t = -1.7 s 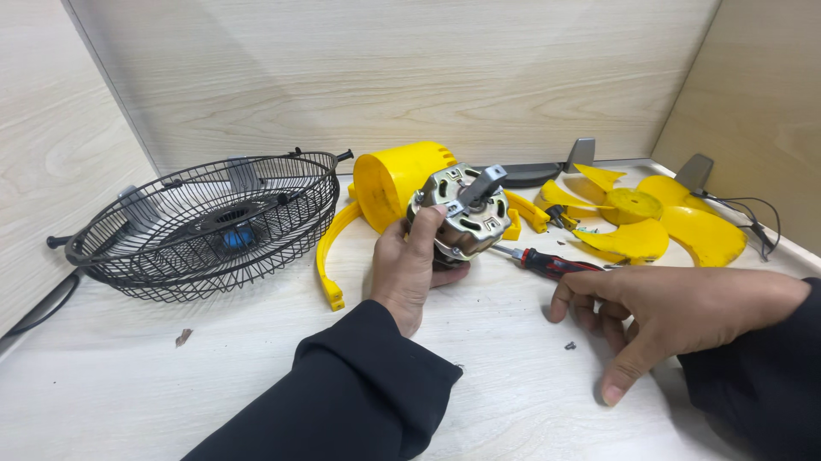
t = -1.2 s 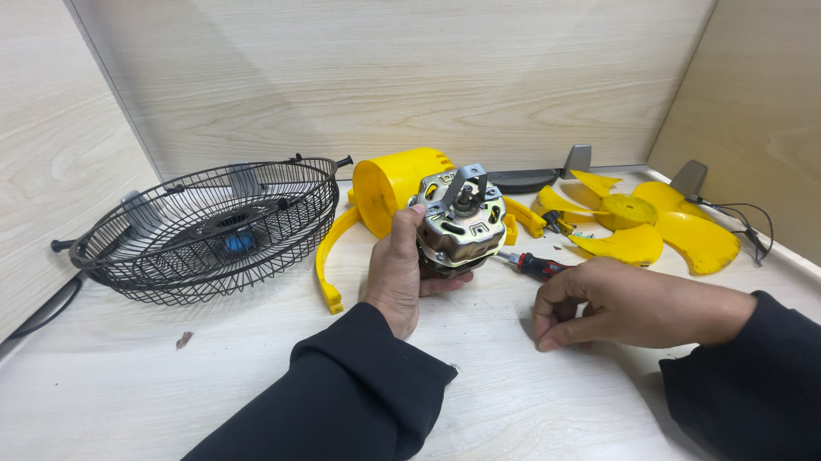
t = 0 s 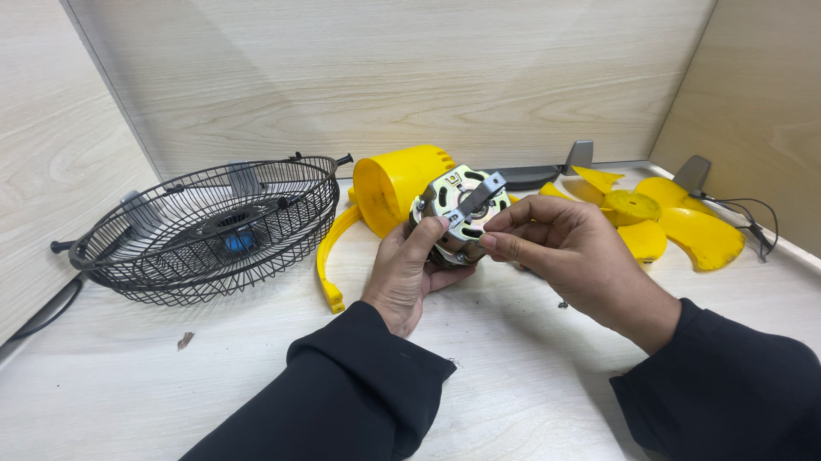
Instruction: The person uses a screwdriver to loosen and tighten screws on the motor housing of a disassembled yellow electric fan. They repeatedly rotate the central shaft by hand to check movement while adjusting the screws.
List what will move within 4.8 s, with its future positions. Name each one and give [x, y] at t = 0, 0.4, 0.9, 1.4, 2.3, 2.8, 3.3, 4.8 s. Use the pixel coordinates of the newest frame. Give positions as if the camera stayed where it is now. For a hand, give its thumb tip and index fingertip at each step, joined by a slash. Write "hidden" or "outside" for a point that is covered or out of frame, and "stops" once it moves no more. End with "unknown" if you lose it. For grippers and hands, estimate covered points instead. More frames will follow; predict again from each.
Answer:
small dark screw: [482, 233] hidden hidden hidden [479, 220] [472, 226] [467, 226] [471, 208]
left hand: [439, 217]/[453, 213] [440, 217]/[454, 214] [440, 219]/[453, 212] [440, 219]/[455, 212] [446, 220]/[460, 215] [455, 224]/[458, 217] [457, 225]/[456, 216] [435, 206]/[456, 220]
right hand: [496, 245]/[488, 229] [504, 220]/[500, 193] [500, 219]/[496, 194] [505, 215]/[510, 174] [485, 231]/[497, 204] [476, 237]/[512, 208] [476, 237]/[508, 206] [493, 223]/[518, 206]

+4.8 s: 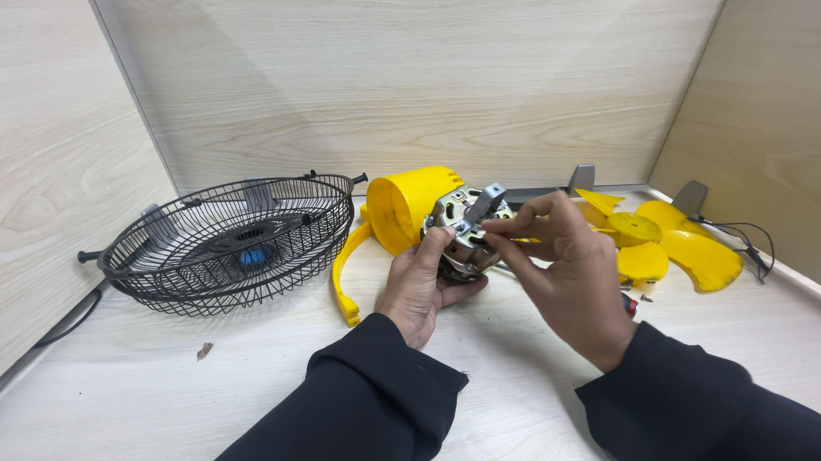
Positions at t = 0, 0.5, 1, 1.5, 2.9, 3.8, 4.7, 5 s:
small dark screw: [480, 228] [470, 224] [464, 234] hidden hidden [473, 240] hidden hidden
left hand: [445, 226]/[464, 239] [445, 227]/[464, 237] [454, 231]/[465, 236] stops
right hand: [500, 242]/[524, 227] [480, 248]/[476, 223] [473, 244]/[476, 230] [482, 238]/[485, 232] [481, 244]/[486, 236] [478, 253]/[487, 247] [481, 243]/[496, 242] [476, 250]/[492, 239]

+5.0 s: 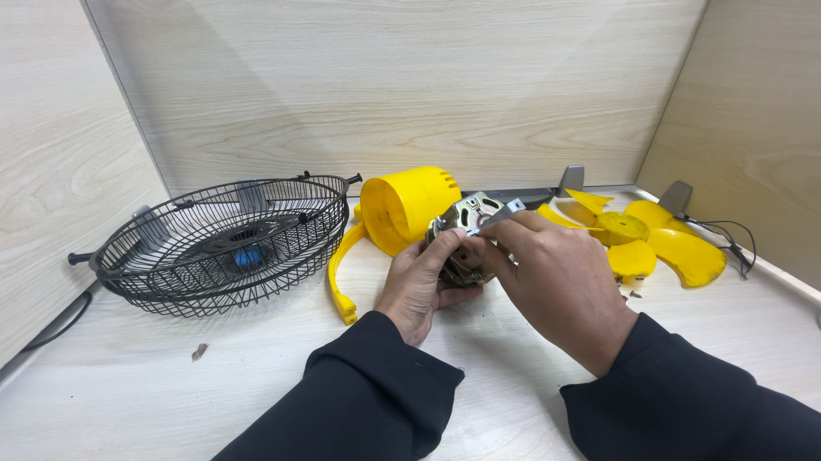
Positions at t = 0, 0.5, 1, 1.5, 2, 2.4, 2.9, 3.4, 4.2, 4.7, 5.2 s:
metal fan motor with bracket: [470, 238] [463, 231] [460, 233] [464, 235] [467, 239] [467, 240] [467, 238] [471, 240] [483, 248] [486, 253] [490, 263]
small dark screw: hidden [461, 399] hidden hidden hidden hidden [488, 290] hidden hidden hidden hidden
left hand: [456, 230]/[466, 239] [437, 224]/[451, 231] [437, 225]/[451, 230] [440, 227]/[455, 235] [445, 230]/[457, 240] [447, 232]/[457, 241] [445, 229]/[456, 232] [441, 232]/[464, 231] [464, 239]/[485, 247] [487, 263]/[481, 257] [492, 303]/[482, 244]
right hand: [472, 249]/[488, 238] [512, 313]/[504, 264] [499, 458]/[441, 375] outside/[464, 456] outside outside [493, 298]/[486, 285] [525, 254]/[512, 244] [531, 247]/[525, 241] [535, 235]/[528, 225] [531, 228]/[526, 224]

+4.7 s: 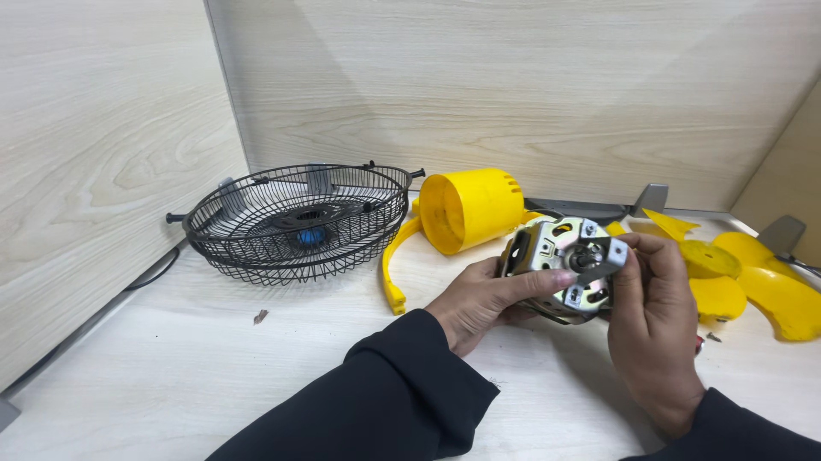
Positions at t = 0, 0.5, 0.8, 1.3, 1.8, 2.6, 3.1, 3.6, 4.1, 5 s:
metal fan motor with bracket: [559, 266] [563, 278] [555, 276] [555, 276] [534, 252] stops
small dark screw: hidden hidden hidden hidden [590, 250] [574, 257] stops
left hand: [560, 278]/[551, 269] [562, 321]/[555, 256] [580, 290]/[563, 256] [587, 300]/[549, 252] [559, 262]/[542, 238] [551, 260]/[537, 242] [555, 255]/[545, 237] [551, 266]/[546, 244] [550, 262]/[547, 242] [554, 255]/[538, 240]
right hand: [619, 255]/[611, 243] [616, 247]/[610, 242] [609, 246]/[602, 240] [607, 245]/[600, 239] [601, 261]/[593, 253] [580, 269]/[577, 260] [575, 272]/[573, 263] stops

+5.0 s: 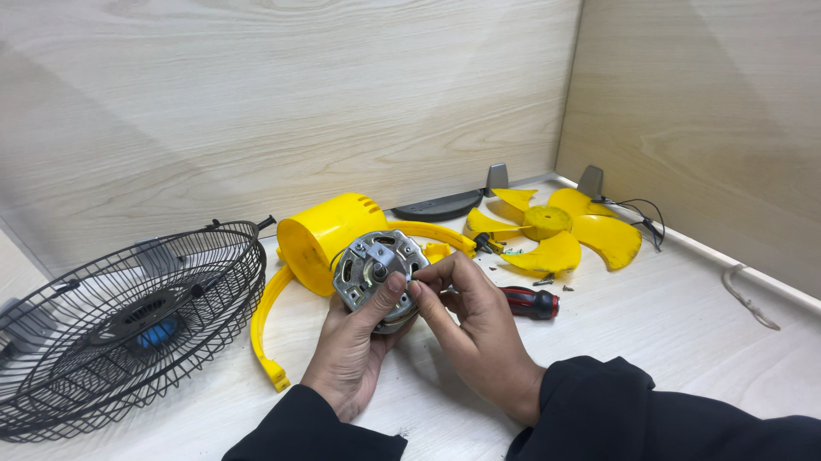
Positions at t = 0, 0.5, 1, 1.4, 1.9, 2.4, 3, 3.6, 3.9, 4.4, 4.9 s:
metal fan motor with bracket: [380, 279] [378, 280] [377, 278] [379, 277] [379, 278] [380, 275] [376, 280] [364, 287] [358, 284] [374, 276] [377, 276]
left hand: [394, 281]/[385, 262] [395, 284]/[387, 261] [394, 283]/[386, 262] [396, 284]/[386, 260] [398, 288]/[387, 261] [389, 293]/[384, 260] [344, 267]/[373, 258] [358, 287]/[352, 263] [348, 276]/[343, 253] [371, 273]/[364, 251] [376, 273]/[367, 251]

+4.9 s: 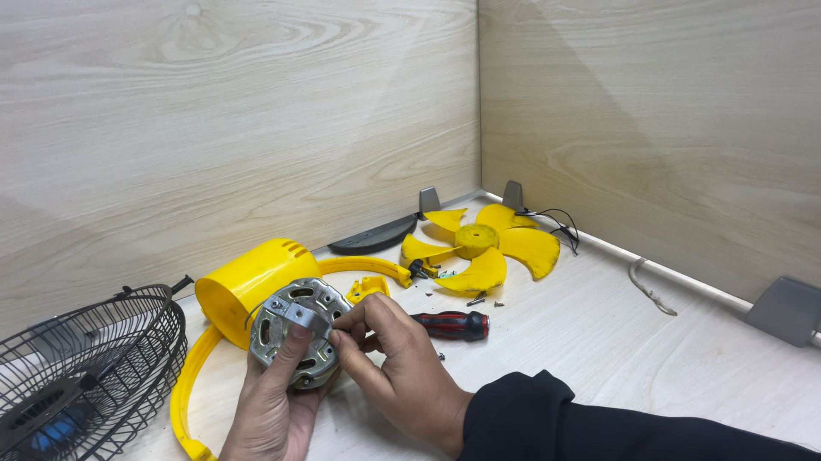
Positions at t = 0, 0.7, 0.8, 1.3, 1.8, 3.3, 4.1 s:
small dark screw: [331, 329] [304, 351] [303, 355] [308, 350] [314, 350] [330, 321] [319, 340]
left hand: [296, 330]/[292, 304] [271, 326]/[282, 302] [269, 326]/[285, 304] [268, 325]/[278, 304] [289, 337]/[295, 304] [304, 340]/[292, 306] [307, 342]/[278, 306]
right hand: [334, 342]/[342, 334] [323, 367]/[315, 349] [323, 367]/[312, 347] [326, 365]/[316, 348] [327, 363]/[321, 343] [336, 333]/[332, 318] [335, 348]/[324, 335]

